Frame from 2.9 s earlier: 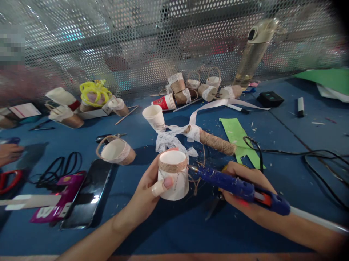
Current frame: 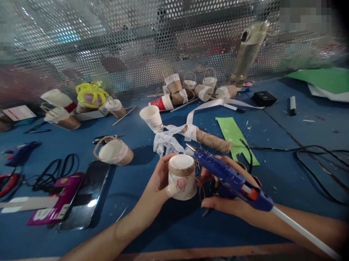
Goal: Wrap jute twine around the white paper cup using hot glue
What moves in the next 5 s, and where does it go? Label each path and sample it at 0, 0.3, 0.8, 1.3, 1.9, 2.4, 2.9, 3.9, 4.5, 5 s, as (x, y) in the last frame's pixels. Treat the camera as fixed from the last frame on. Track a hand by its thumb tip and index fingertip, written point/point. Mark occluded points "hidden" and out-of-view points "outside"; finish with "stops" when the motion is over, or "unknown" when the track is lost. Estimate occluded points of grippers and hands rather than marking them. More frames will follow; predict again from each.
white printed paper cup with twine band: (182, 177) (184, 177) (187, 182) (189, 183) (187, 184) (187, 185) (184, 185) (171, 177) (173, 176) (175, 175)
blue hot glue gun: (232, 179) (230, 175) (231, 165) (229, 163) (229, 165) (227, 166) (228, 166) (236, 183) (238, 188) (238, 192)
left hand: (184, 178)/(179, 158) (188, 180)/(180, 159) (187, 183)/(185, 162) (186, 184)/(186, 162) (190, 190)/(189, 163) (188, 192)/(189, 163) (186, 189)/(185, 160) (167, 178)/(175, 160) (170, 176)/(175, 157) (174, 174)/(178, 155)
right hand: (206, 204)/(211, 179) (204, 187)/(207, 174) (205, 176)/(211, 176) (205, 174)/(211, 169) (204, 177)/(212, 169) (205, 179)/(211, 170) (204, 179)/(211, 172) (212, 181)/(216, 184) (219, 189)/(234, 191) (220, 191)/(237, 193)

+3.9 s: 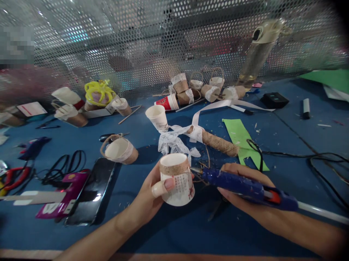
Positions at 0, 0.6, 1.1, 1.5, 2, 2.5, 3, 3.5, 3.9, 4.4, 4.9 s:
white printed paper cup with twine band: (177, 179) (179, 177) (181, 177) (178, 177) (179, 177) (179, 177) (183, 178) (189, 180) (191, 184) (192, 187) (193, 188)
blue hot glue gun: (245, 188) (246, 194) (246, 198) (247, 196) (244, 193) (243, 188) (244, 176) (239, 175) (241, 169) (238, 168) (238, 170)
left hand: (173, 180)/(181, 161) (176, 178)/(180, 158) (180, 176)/(183, 156) (175, 173)/(181, 160) (177, 172)/(179, 158) (172, 168)/(181, 158) (178, 172)/(185, 160) (190, 179)/(186, 159) (189, 181)/(189, 162) (187, 185)/(190, 165) (189, 186)/(194, 168)
right hand: (219, 185)/(223, 189) (226, 194)/(242, 197) (227, 196)/(246, 200) (228, 192)/(247, 197) (227, 193)/(241, 198) (227, 191)/(241, 196) (218, 183)/(223, 177) (212, 181)/(214, 176) (211, 176)/(217, 181) (210, 177)/(217, 178) (209, 177)/(218, 177)

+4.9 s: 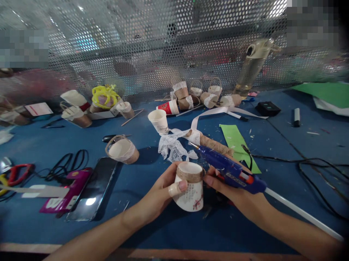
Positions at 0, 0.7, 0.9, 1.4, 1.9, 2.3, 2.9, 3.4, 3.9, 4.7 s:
white printed paper cup with twine band: (189, 186) (182, 179) (182, 181) (176, 177) (173, 175) (177, 189) (170, 171) (171, 173) (175, 187) (178, 184)
blue hot glue gun: (230, 170) (216, 161) (217, 161) (219, 163) (223, 165) (220, 163) (238, 175) (236, 189) (228, 143) (267, 151)
left hand: (186, 183)/(191, 168) (185, 183)/(188, 164) (182, 184)/(187, 166) (179, 181)/(181, 161) (166, 173)/(177, 158) (172, 191)/(189, 171) (162, 168)/(177, 157) (164, 170)/(178, 155) (168, 187)/(185, 169) (173, 194)/(182, 160)
right hand: (205, 176)/(212, 176) (197, 172)/(202, 172) (198, 173)/(202, 172) (197, 174)/(202, 171) (203, 170)/(206, 166) (200, 168)/(205, 166) (212, 178)/(217, 181) (215, 186)/(228, 197) (223, 152)/(222, 145) (231, 156)/(236, 140)

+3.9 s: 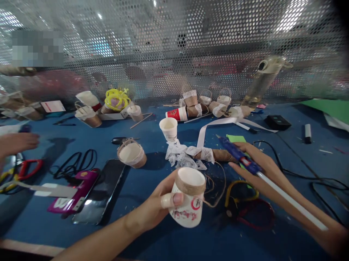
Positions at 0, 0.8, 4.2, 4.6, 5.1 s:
white printed paper cup with twine band: (188, 197) (190, 194) (186, 211) (191, 241) (179, 226)
blue hot glue gun: (239, 155) (284, 168) (310, 153) (254, 168) (274, 168)
jute twine spool: (218, 155) (223, 158) (232, 158) (210, 176) (214, 170)
white lace ribbon: (183, 154) (189, 156) (203, 151) stops
left hand: (182, 197)/(197, 179) (186, 206)/(194, 169) (173, 228)/(199, 185) outside/(208, 227) outside/(198, 199)
right hand: (233, 164)/(233, 156) (245, 170)/(250, 153) (266, 157)/(282, 167) (230, 177)/(234, 165) (236, 176)/(239, 165)

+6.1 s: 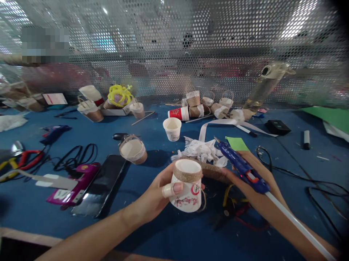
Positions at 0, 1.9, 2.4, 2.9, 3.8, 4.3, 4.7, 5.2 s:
white printed paper cup with twine band: (187, 186) (183, 176) (183, 177) (182, 177) (185, 176) (190, 180) (191, 180) (194, 186)
blue hot glue gun: (241, 166) (244, 205) (243, 201) (244, 200) (240, 193) (238, 188) (239, 186) (237, 178)
left hand: (182, 187)/(195, 170) (181, 178)/(182, 160) (182, 177)/(186, 161) (179, 176)/(186, 160) (180, 171)/(188, 161) (192, 181)/(190, 164) (194, 184)/(190, 164) (196, 185)/(196, 168)
right hand: (224, 169)/(228, 160) (228, 203)/(242, 207) (229, 202)/(243, 206) (226, 203)/(239, 207) unknown

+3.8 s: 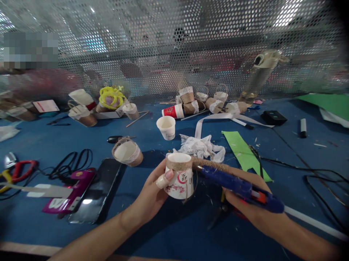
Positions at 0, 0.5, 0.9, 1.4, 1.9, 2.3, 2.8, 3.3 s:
white printed paper cup with twine band: (179, 175) (185, 179) (187, 179) (190, 184) (191, 186) (190, 187) (190, 190) (188, 186)
blue hot glue gun: (236, 188) (234, 183) (235, 181) (233, 174) (232, 173) (232, 172) (231, 173) (223, 188)
left hand: (173, 171)/(183, 160) (188, 180)/(186, 162) (190, 183)/(186, 162) (191, 184)/(191, 166) (188, 183)/(192, 167) (185, 181)/(194, 169) (185, 180)/(196, 169) (183, 177)/(196, 169)

